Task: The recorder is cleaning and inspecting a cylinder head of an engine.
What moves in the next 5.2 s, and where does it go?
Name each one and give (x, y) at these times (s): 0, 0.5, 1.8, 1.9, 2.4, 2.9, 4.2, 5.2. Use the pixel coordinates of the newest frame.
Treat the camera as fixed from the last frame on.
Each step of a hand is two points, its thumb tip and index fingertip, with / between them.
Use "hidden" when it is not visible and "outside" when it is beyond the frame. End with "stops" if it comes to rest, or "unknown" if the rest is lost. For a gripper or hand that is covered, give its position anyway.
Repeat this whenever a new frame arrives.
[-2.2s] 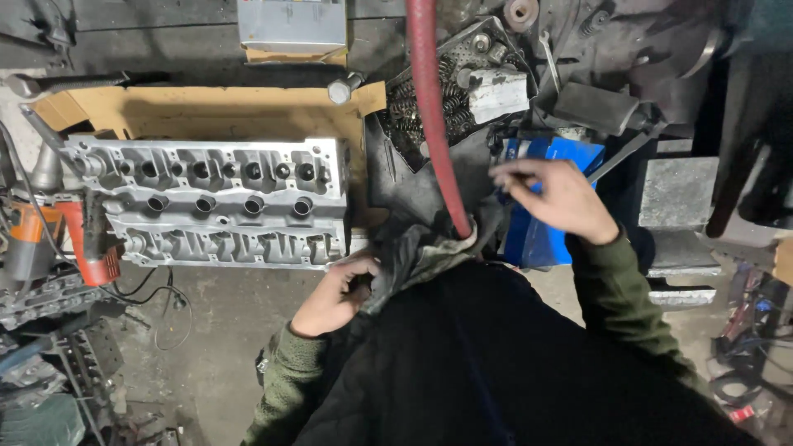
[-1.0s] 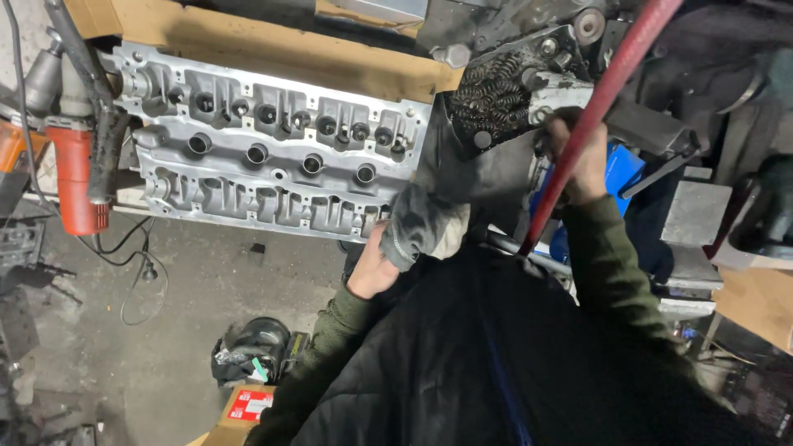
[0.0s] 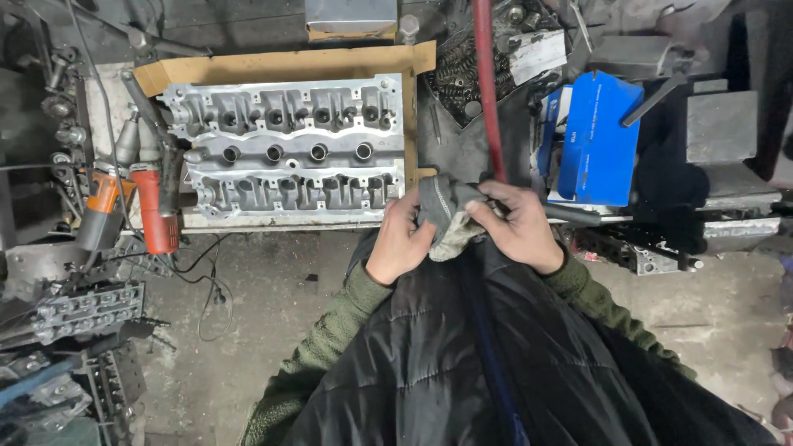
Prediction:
grey and beige cleaning rag: (449, 213) (374, 217) (339, 205) (344, 207) (360, 208) (355, 197) (345, 155) (337, 138)
small metal washer: (484, 202) (392, 204) hidden hidden hidden hidden (376, 88) hidden
left hand: (436, 213)/(438, 190) (371, 217)/(372, 205) (327, 202)/(332, 202) (330, 201)/(337, 197) (355, 208)/(367, 204) (338, 179)/(374, 175) (336, 156)/(336, 152) (322, 146)/(329, 135)
right hand: (469, 209)/(469, 201) (389, 214)/(390, 199) (340, 229)/(350, 202) (353, 211)/(362, 194) (352, 208)/(359, 155) (367, 185)/(383, 140) (376, 92)/(373, 86) (376, 113)/(367, 95)

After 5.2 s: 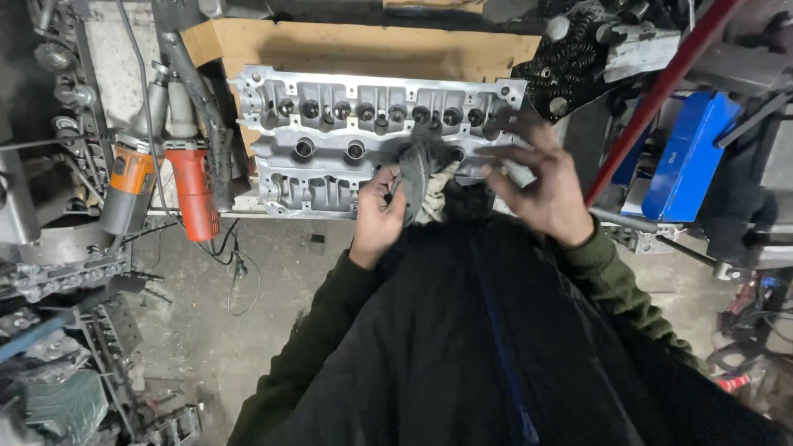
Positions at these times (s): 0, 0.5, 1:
grey and beige cleaning rag: (424, 177) (444, 176) (426, 185)
left hand: (407, 186)/(413, 172) (411, 202)/(431, 176) (417, 198)/(421, 181)
right hand: (490, 170)/(482, 147) (447, 222)/(453, 199) (457, 197)/(461, 187)

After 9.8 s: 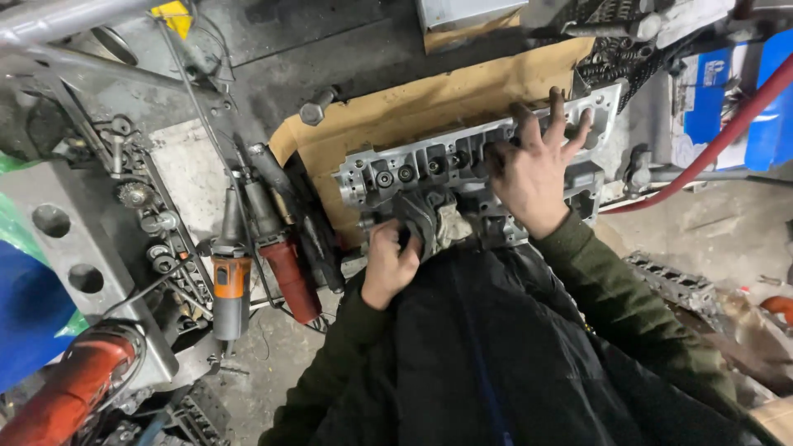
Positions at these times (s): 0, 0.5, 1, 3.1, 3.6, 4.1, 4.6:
grey and beige cleaning rag: (429, 221) (427, 249) (499, 260) (605, 161) (637, 149) (620, 152) (649, 147)
left hand: (416, 235)/(405, 240) (418, 268)/(416, 271) (506, 278)/(506, 258) (603, 188)/(604, 173) (634, 175)/(637, 167) (619, 182)/(616, 169) (649, 179)/(655, 162)
right hand: (490, 160)/(493, 152) (476, 175)/(492, 155) (497, 205)/(501, 172) unknown

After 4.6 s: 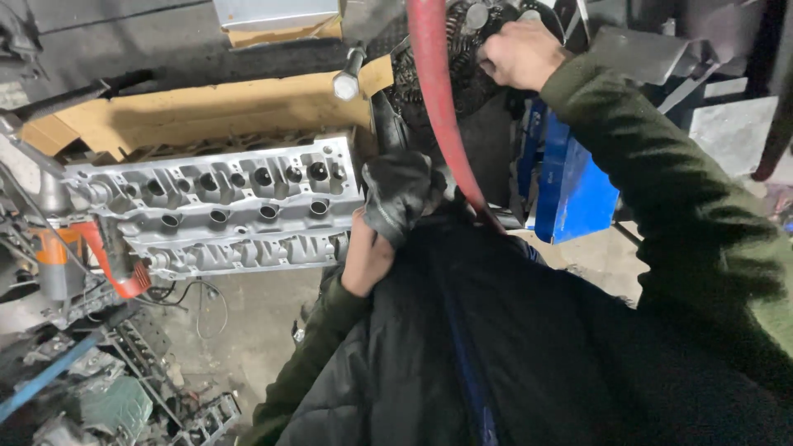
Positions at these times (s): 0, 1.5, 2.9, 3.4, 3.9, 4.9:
grey and beige cleaning rag: (400, 193) (178, 352) (243, 310) (202, 276) (231, 240) (160, 268)
left hand: (393, 226)/(402, 211) (202, 332)/(204, 330) (276, 305)/(282, 293) (240, 289)/(242, 271) (241, 262)/(245, 247) (203, 272)/(211, 246)
right hand: (490, 68)/(485, 60) (251, 333)/(248, 326) (297, 309)/(295, 298) (249, 287)/(248, 274) (215, 242)/(210, 230) (202, 169)/(190, 162)

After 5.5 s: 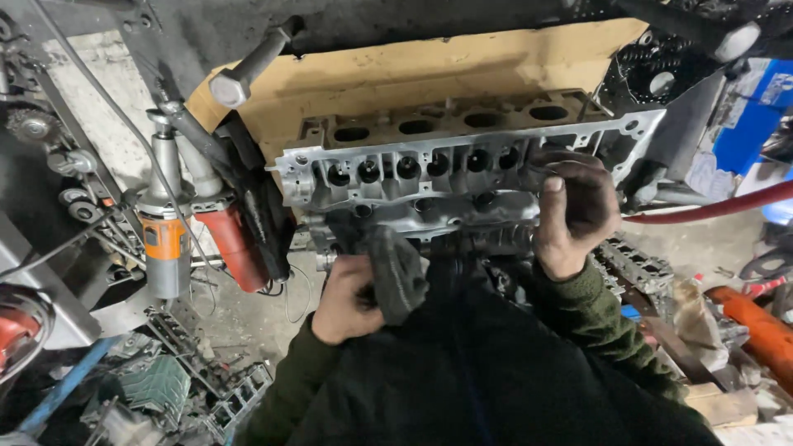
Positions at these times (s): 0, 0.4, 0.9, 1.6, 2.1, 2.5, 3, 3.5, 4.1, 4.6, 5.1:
grey and beige cleaning rag: (394, 270) (409, 268) (410, 250) (331, 249) (353, 231) (346, 231) (406, 227) stops
small metal valve parts: hidden hidden hidden hidden hidden hidden (654, 293) (713, 282) (779, 271) (726, 289) (664, 293)
left hand: (390, 303)/(383, 277) (394, 291)/(388, 268) (392, 279)/(393, 255) (261, 311)/(217, 239) (362, 219)/(310, 169) (373, 229)/(323, 187) (649, 303)/(642, 287) (738, 276)/(723, 264) (772, 271)/(758, 255) (751, 282)/(738, 272) (681, 298)/(668, 291)
right hand: (556, 183)/(560, 175) (576, 181)/(573, 177) (473, 244)/(473, 233) (702, 206)/(657, 198) (601, 266)/(605, 254) (597, 285)/(600, 273) (652, 309)/(651, 290) (784, 283)/(774, 269) outside outside (681, 167)/(680, 158)

